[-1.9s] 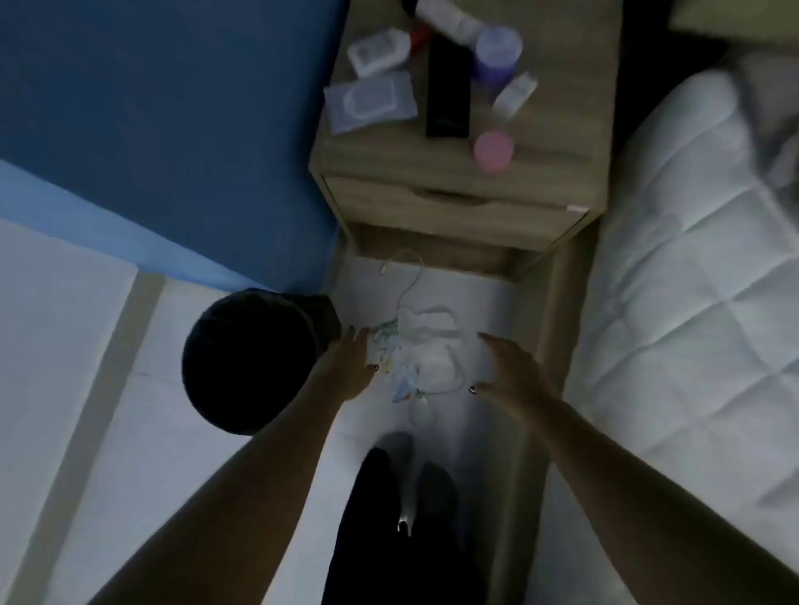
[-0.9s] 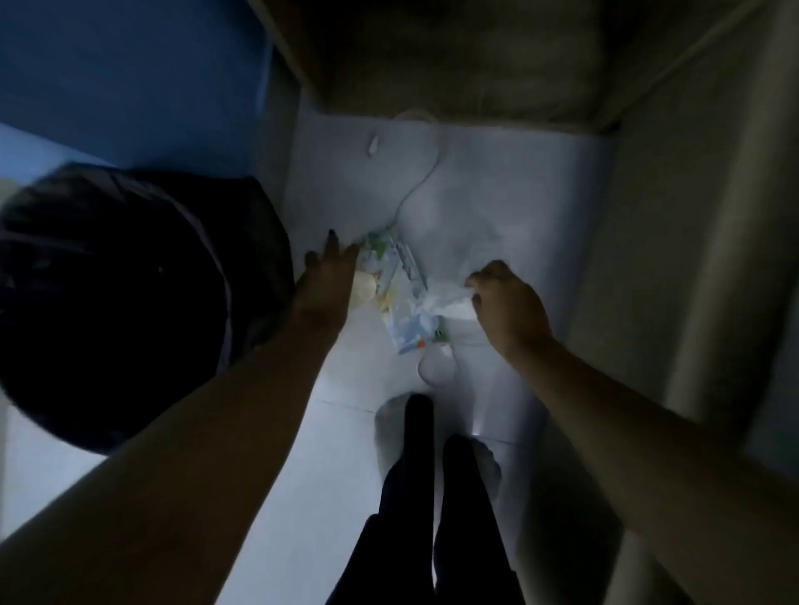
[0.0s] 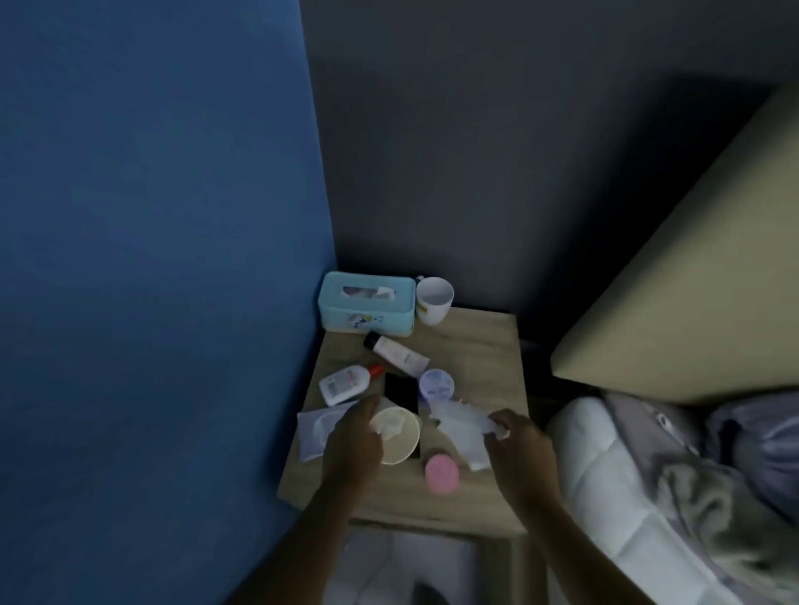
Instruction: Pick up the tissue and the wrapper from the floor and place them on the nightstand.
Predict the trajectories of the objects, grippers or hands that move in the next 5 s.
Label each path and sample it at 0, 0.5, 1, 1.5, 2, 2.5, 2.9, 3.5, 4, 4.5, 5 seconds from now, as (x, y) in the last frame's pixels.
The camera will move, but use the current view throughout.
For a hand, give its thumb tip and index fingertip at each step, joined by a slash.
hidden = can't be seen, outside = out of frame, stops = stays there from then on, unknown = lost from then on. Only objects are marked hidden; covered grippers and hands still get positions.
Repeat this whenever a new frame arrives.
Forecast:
crumpled white tissue: (464, 430) (474, 356) (483, 352) stops
white paper cup: (393, 434) (440, 341) stops
colorful printed wrapper: outside outside outside outside outside outside outside (362, 519) (375, 374) (367, 368) (371, 395)
white charging cable: (366, 584) (366, 584) (366, 584) (366, 584) (366, 584) outside outside outside (480, 378) (453, 377) (437, 400)
left hand: (371, 425)/(377, 397) (429, 337)/(430, 307) (434, 350)/(419, 318) (346, 541)/(323, 502) outside outside outside (337, 527)/(325, 516) (372, 351)/(357, 348) (366, 335)/(354, 344) (371, 361)/(353, 370)
right hand: (490, 436)/(487, 421) (479, 354)/(487, 343) (478, 374)/(489, 350) (447, 516)/(454, 496) outside outside outside outside (603, 337)/(600, 336) (508, 340)/(502, 339) (489, 375)/(488, 372)

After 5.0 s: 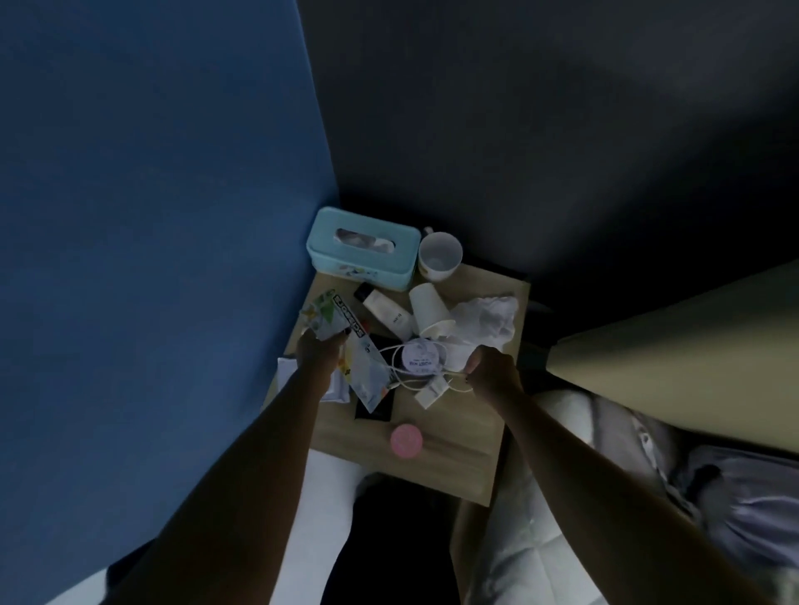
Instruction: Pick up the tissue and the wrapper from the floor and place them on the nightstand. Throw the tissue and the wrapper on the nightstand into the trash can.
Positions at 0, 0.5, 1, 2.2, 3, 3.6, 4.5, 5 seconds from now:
crumpled white tissue: (482, 326) (482, 326) (482, 326) (482, 326) (461, 323) (459, 321) (435, 313) (289, 550)
white paper cup: (431, 311) (431, 311) (431, 311) (431, 311) (432, 308) (439, 304) (364, 315) (202, 593)
white charging cable: (418, 368) (403, 367) (439, 286) stops
left hand: (349, 332)/(333, 332) (327, 327)/(315, 323) (317, 346)/(310, 337) (420, 463)/(411, 447) (449, 346)/(437, 318) (436, 326)/(437, 298) (362, 380)/(353, 368) outside
right hand: (471, 370)/(471, 364) (420, 312)/(430, 309) (365, 316)/(383, 311) (481, 396)/(481, 381) (483, 339)/(475, 307) (485, 310)/(474, 301) (469, 321)/(457, 310) (290, 553)/(279, 551)

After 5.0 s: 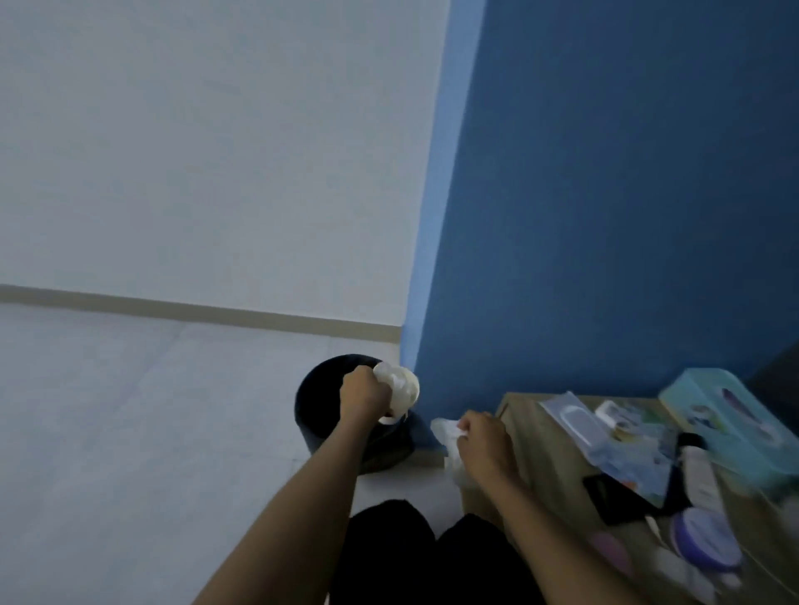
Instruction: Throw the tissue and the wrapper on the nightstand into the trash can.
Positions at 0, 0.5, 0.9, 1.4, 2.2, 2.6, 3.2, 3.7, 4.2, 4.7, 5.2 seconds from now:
crumpled white tissue: (449, 445) (361, 389) (366, 429) (360, 430) (352, 433) stops
white paper cup: (397, 389) (335, 395) (340, 414) hidden hidden hidden hidden hidden hidden hidden hidden
colorful printed wrapper: (637, 454) (637, 454) (637, 454) (637, 454) (638, 427) (634, 428) (634, 391) (480, 404) (367, 384) (348, 414) (353, 422)
left hand: (376, 387)/(375, 389) (319, 391)/(321, 393) (331, 405)/(329, 406) (370, 388)/(369, 392) (558, 423)/(538, 389) (546, 429)/(521, 397) (513, 400)/(496, 377) (391, 380)/(383, 369) (312, 377)/(305, 383) (303, 393)/(297, 389) (299, 393)/(287, 390)
right hand: (467, 436)/(459, 429) (381, 379)/(376, 377) (378, 403)/(376, 395) (419, 399)/(416, 395) (612, 437)/(649, 428) (599, 439)/(642, 423) (610, 414)/(618, 398) (481, 417)/(484, 421) (373, 390)/(374, 389) (344, 412)/(347, 411) (350, 414)/(352, 405)

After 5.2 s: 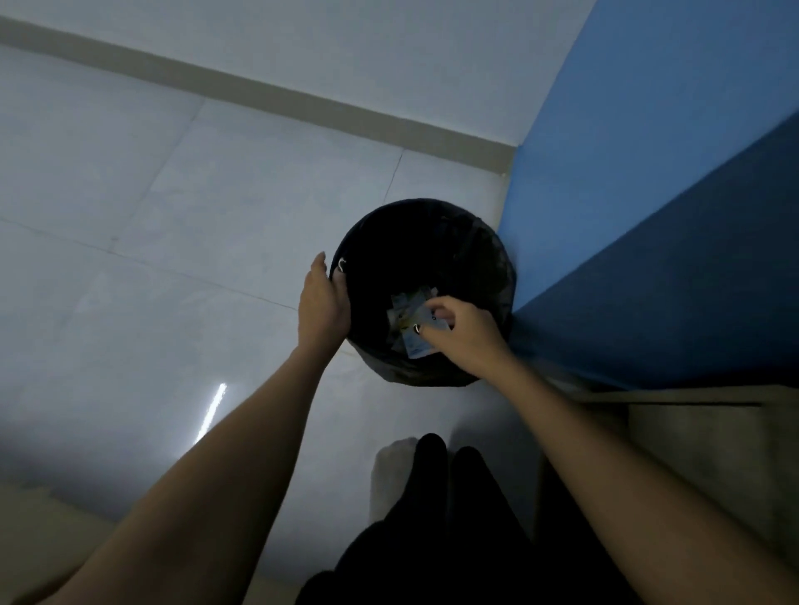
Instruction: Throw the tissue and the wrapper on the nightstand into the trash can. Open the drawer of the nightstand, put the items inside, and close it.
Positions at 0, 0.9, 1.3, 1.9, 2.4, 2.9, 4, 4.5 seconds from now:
colorful printed wrapper: (421, 324) hidden hidden hidden hidden hidden (454, 376) (454, 376)
left hand: (337, 268)/(320, 253) outside outside outside/(772, 573) outside/(774, 535) outside/(755, 531) (625, 494)/(567, 424) (607, 445)/(610, 438)
right hand: (419, 327)/(425, 305) outside outside outside outside outside outside outside

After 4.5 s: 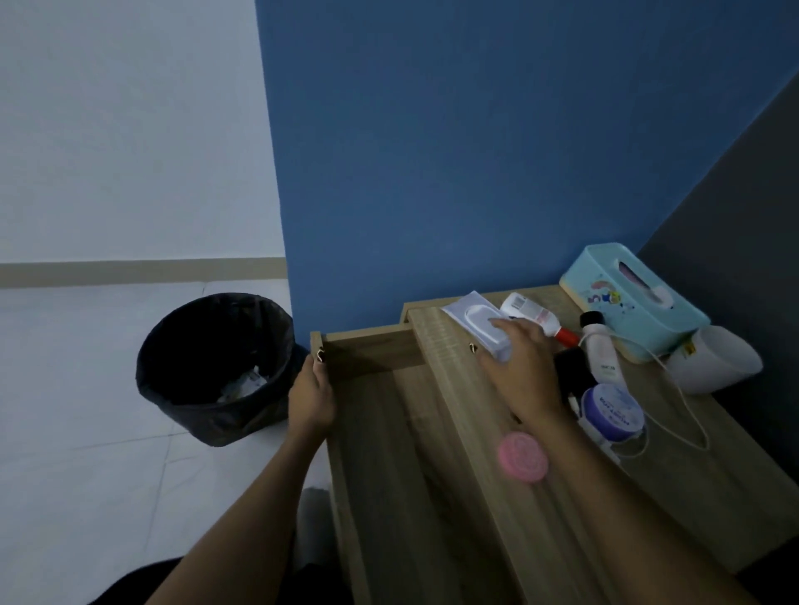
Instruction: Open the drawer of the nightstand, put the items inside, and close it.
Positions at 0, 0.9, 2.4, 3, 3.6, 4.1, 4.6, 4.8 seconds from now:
pack of wet wipes: (482, 322) (383, 354) (350, 413) stops
black glasses case: (573, 372) (573, 372) (573, 372) (528, 359) (514, 363) (391, 376) (381, 398) (383, 397)
left hand: (317, 357)/(331, 362) (327, 356)/(306, 331) (318, 360)/(305, 333) (319, 362)/(303, 332) (316, 366)/(302, 335) (313, 366)/(299, 333) stops
right hand: (478, 352)/(490, 325) (375, 378)/(399, 336) (475, 320)/(492, 307) (489, 383)/(518, 338) (508, 364)/(518, 356) (387, 394)/(413, 355) (386, 423)/(398, 386) (387, 426)/(393, 389)

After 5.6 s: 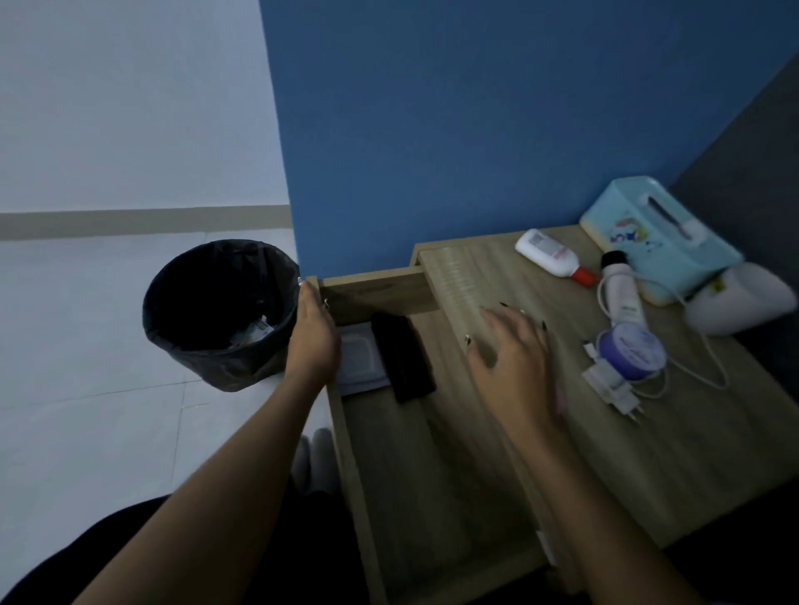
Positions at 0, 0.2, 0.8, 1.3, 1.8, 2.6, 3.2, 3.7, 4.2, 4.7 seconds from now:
small round pink tin: (534, 386) (534, 384) (430, 383) hidden hidden (372, 418) stops
purple cream jar: (632, 351) (632, 351) (632, 351) (632, 351) (632, 351) (620, 350) (643, 338) (436, 368) (410, 423) (408, 425)
right hand: (473, 339)/(485, 310) (508, 371)/(527, 335) (412, 388)/(421, 345) (358, 424)/(365, 404) (353, 422)/(355, 405) (589, 346)/(627, 324) (616, 340)/(681, 324) (410, 386)/(464, 340) (402, 444)/(430, 400) (436, 354)/(436, 335)

